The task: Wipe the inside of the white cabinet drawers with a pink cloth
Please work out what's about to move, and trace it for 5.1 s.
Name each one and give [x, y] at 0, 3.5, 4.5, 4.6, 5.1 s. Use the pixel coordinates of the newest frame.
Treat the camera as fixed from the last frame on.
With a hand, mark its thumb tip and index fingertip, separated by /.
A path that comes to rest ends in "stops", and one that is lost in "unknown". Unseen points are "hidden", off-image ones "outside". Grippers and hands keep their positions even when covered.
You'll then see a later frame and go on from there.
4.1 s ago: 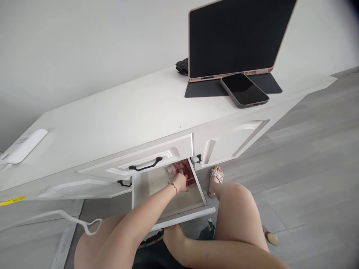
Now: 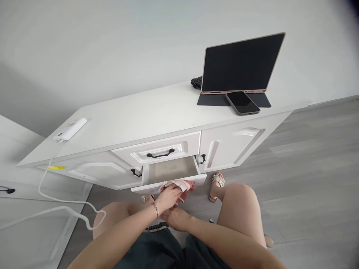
pink patterned cloth: [181, 188] hidden hidden [127, 204] [127, 208]
white drawer with black handle: [169, 177] [169, 174] [169, 171] [168, 170] [167, 168]
right hand: [168, 219]/[163, 218] [171, 193]/[169, 190] [172, 184]/[170, 185] [171, 182]/[170, 182] [170, 170]/[169, 171]

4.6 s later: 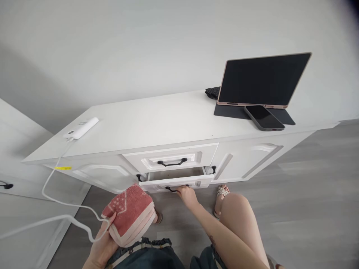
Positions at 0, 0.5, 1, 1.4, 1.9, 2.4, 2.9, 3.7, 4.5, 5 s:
pink patterned cloth: [131, 214] [130, 218] [138, 222] [145, 224] [163, 220] [176, 219] [178, 219] [175, 221] [168, 218] [155, 212]
left hand: [116, 215]/[121, 203] [115, 220]/[120, 207] [126, 218]/[127, 207] [134, 216]/[135, 205] [154, 214]/[157, 201] [169, 210]/[173, 202] [176, 209]/[176, 201] [173, 215]/[173, 203] [165, 220]/[165, 206] [152, 213]/[150, 209]
right hand: [178, 192]/[177, 193] [177, 179]/[176, 180] [176, 188]/[172, 181] [189, 215]/[183, 209] [182, 209]/[178, 208] [186, 205]/[181, 203] [187, 206]/[183, 203] [184, 206]/[180, 204] [186, 201]/[185, 204] [187, 207]/[190, 208]

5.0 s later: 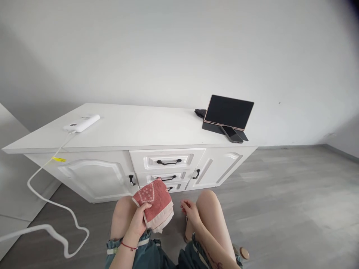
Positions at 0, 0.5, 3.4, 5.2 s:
pink patterned cloth: [155, 204] [158, 212] [162, 184] [164, 169]
white drawer with black handle: [168, 160] [168, 160] [177, 183] [174, 185]
left hand: [152, 205]/[150, 202] [154, 208]/[154, 204] [163, 197]/[167, 180] [163, 180]/[170, 171]
right hand: [181, 199]/[182, 202] [167, 165]/[166, 164] [174, 218]/[172, 220] [172, 217]/[171, 218]

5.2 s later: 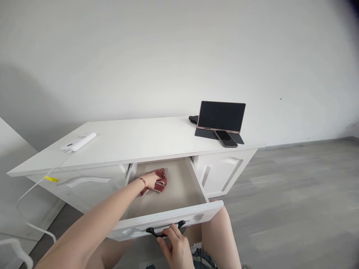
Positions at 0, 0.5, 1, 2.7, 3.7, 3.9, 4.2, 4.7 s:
pink patterned cloth: [158, 181] [162, 189] [169, 200] [177, 168] [189, 195] [187, 199] [163, 203] [92, 214]

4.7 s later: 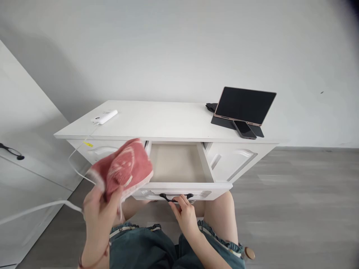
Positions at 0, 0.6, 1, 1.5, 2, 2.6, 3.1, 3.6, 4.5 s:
pink patterned cloth: [123, 170] [154, 181] [170, 182] [202, 185] [214, 189] [206, 200] [202, 202] [207, 199] [186, 204]
left hand: [119, 191]/[111, 207] [160, 196]/[160, 185] [175, 197]/[177, 185] [202, 200]/[208, 188] [208, 201]/[218, 192] [198, 208]/[206, 203] [191, 211]/[200, 204] [202, 208]/[208, 197] [181, 211]/[189, 209]
right hand: [172, 201]/[171, 202] [178, 205]/[172, 199] [227, 197]/[225, 187] [235, 186]/[227, 180] [242, 182]/[229, 185] [241, 181]/[228, 180] [240, 181]/[228, 181] stops

